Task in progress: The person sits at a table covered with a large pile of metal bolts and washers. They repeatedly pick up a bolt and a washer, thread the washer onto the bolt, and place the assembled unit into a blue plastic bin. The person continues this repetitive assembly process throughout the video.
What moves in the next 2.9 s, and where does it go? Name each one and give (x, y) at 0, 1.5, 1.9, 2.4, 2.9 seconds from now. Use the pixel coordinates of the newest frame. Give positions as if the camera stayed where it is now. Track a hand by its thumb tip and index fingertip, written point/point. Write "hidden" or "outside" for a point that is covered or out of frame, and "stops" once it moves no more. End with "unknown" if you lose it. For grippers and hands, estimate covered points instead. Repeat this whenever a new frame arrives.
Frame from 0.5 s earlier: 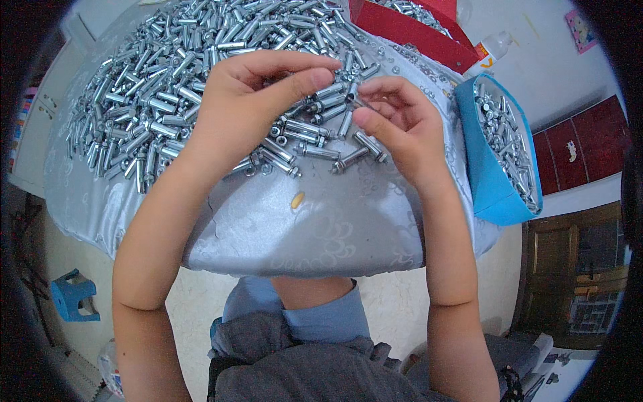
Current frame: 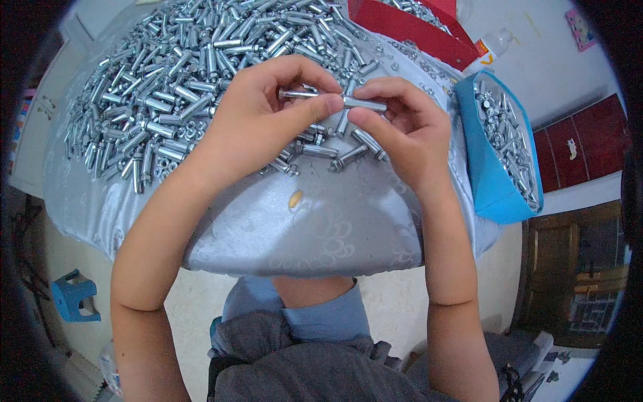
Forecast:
silver metal bolt: (304, 94) (316, 103) (312, 98) (316, 101) (317, 103)
left hand: (335, 106)/(334, 90) (315, 89)/(320, 109) (314, 82)/(316, 101) (312, 88)/(317, 108) (318, 90)/(317, 111)
right hand: (355, 120)/(361, 92) (414, 103)/(416, 97) (411, 108)/(410, 102) (414, 119)/(410, 106) (409, 114)/(416, 113)

